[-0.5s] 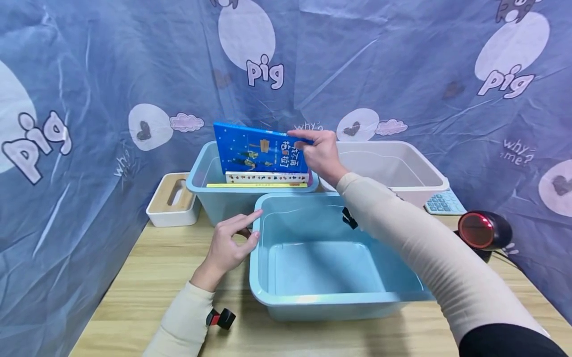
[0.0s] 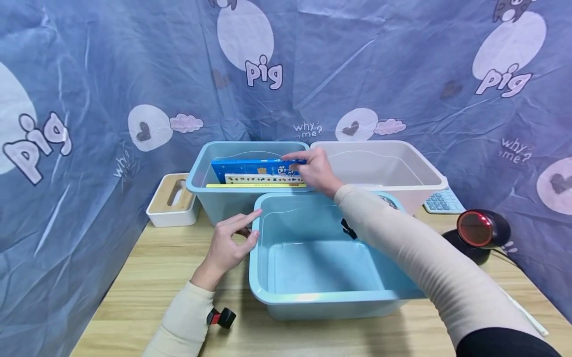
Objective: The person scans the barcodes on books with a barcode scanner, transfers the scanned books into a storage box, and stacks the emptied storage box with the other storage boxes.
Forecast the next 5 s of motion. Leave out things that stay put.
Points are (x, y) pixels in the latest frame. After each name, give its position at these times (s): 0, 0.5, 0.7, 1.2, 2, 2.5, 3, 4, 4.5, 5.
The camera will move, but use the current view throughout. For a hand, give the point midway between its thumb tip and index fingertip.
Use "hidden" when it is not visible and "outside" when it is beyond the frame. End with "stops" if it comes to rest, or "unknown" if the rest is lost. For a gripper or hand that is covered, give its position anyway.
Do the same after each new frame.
blue picture book: (256, 167) (249, 175) (223, 178) stops
empty light blue storage box: (341, 254) (341, 254) (341, 254) (341, 254) (341, 254) (341, 255) (354, 247) (410, 122) (406, 114) (395, 136)
left hand: (263, 224) (263, 224) (263, 224) (264, 225) (261, 229) (264, 237) (265, 233) (309, 99) (331, 95) (333, 119)
right hand: (292, 162) (284, 170) (286, 166) (306, 157) (428, 225) (429, 229) (454, 221) unknown

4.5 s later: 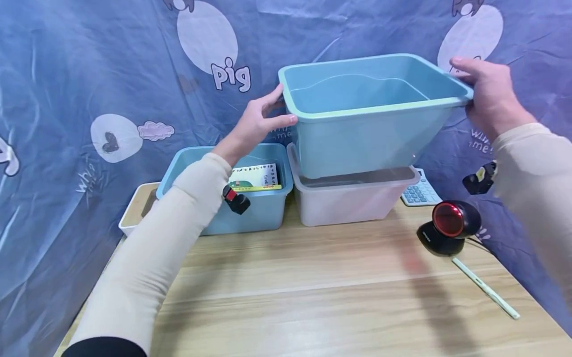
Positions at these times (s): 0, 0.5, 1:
empty light blue storage box: (368, 113) (362, 134) (355, 149)
left hand: (294, 97) (301, 120) (300, 143)

